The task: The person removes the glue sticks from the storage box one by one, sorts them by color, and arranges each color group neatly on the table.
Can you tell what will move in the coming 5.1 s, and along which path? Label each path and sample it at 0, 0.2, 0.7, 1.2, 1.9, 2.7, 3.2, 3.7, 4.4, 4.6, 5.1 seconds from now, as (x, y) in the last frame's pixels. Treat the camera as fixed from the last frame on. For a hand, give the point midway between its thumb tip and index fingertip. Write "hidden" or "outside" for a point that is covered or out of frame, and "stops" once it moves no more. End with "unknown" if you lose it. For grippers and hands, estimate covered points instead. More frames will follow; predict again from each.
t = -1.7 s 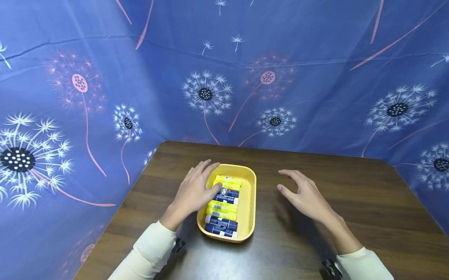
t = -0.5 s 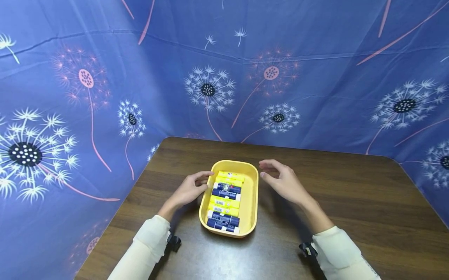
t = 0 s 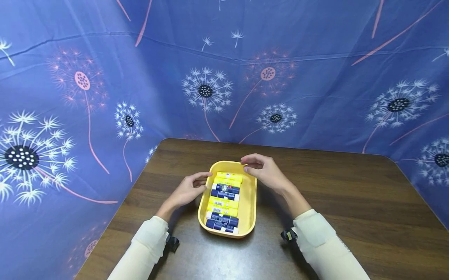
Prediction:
yellow glue stick: (229, 177) (229, 177) (229, 177) (226, 176) (226, 175) (247, 155) (272, 164) (273, 172) stops
right hand: (247, 166) (242, 166) (234, 171) (232, 176) (231, 174) (252, 152) (277, 160) (279, 169) (277, 170) (277, 169) (278, 160)

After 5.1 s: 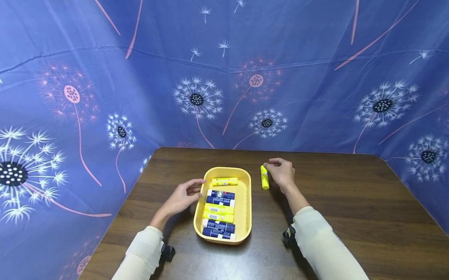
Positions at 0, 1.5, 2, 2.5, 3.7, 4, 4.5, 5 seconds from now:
yellow glue stick: (225, 181) (225, 181) (223, 186) (225, 181) (272, 168) (277, 175) (277, 178) (275, 178)
right hand: (271, 163) (225, 182) (225, 185) (224, 179) (278, 162) (283, 168) (282, 173) (281, 173)

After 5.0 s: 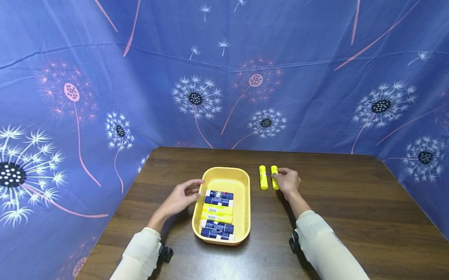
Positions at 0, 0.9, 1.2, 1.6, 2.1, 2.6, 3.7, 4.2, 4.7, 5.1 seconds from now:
blue glue stick with white end: (220, 194) (220, 194) (220, 194) (220, 194) (220, 194) (220, 194) (217, 193) (221, 185) (234, 175) (249, 179)
right hand: (280, 173) (284, 157) (265, 153) (239, 162) (223, 180) (220, 188) (219, 195) (221, 184) (237, 172) (254, 173)

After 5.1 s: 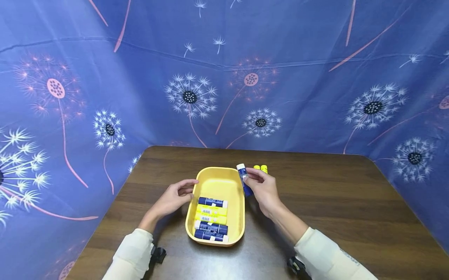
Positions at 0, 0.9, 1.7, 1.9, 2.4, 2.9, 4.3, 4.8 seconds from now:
blue glue stick with white end: (244, 180) (260, 209) (259, 219) (258, 218) (259, 219) (254, 221) stops
right hand: (249, 174) (265, 205) (264, 214) (264, 214) (264, 214) (273, 195) (215, 187) (213, 198)

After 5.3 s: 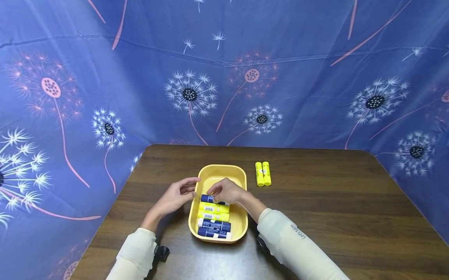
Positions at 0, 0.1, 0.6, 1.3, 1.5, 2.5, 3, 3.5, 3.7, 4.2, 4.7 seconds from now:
blue glue stick with white end: (215, 200) (215, 200) (216, 195) (242, 180) (251, 181) (273, 208) (274, 216) (272, 218) (272, 219) (274, 221) (272, 212)
right hand: (214, 201) (214, 201) (215, 194) (243, 175) (253, 175) (279, 202) (279, 210) (277, 213) (277, 214) (279, 213) (280, 189)

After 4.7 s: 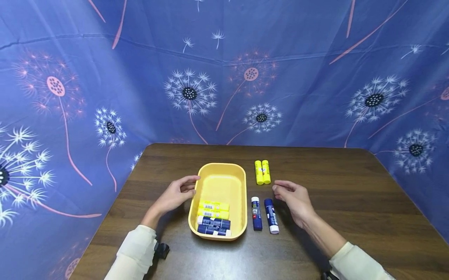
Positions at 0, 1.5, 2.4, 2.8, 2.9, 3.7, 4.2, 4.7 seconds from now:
yellow glue stick: (214, 206) (214, 206) (214, 205) (214, 204) (214, 204) (233, 171) (258, 161) (278, 163)
right hand: (279, 187) (216, 194) (214, 206) (215, 206) (214, 206) (234, 169) (262, 158) (283, 159)

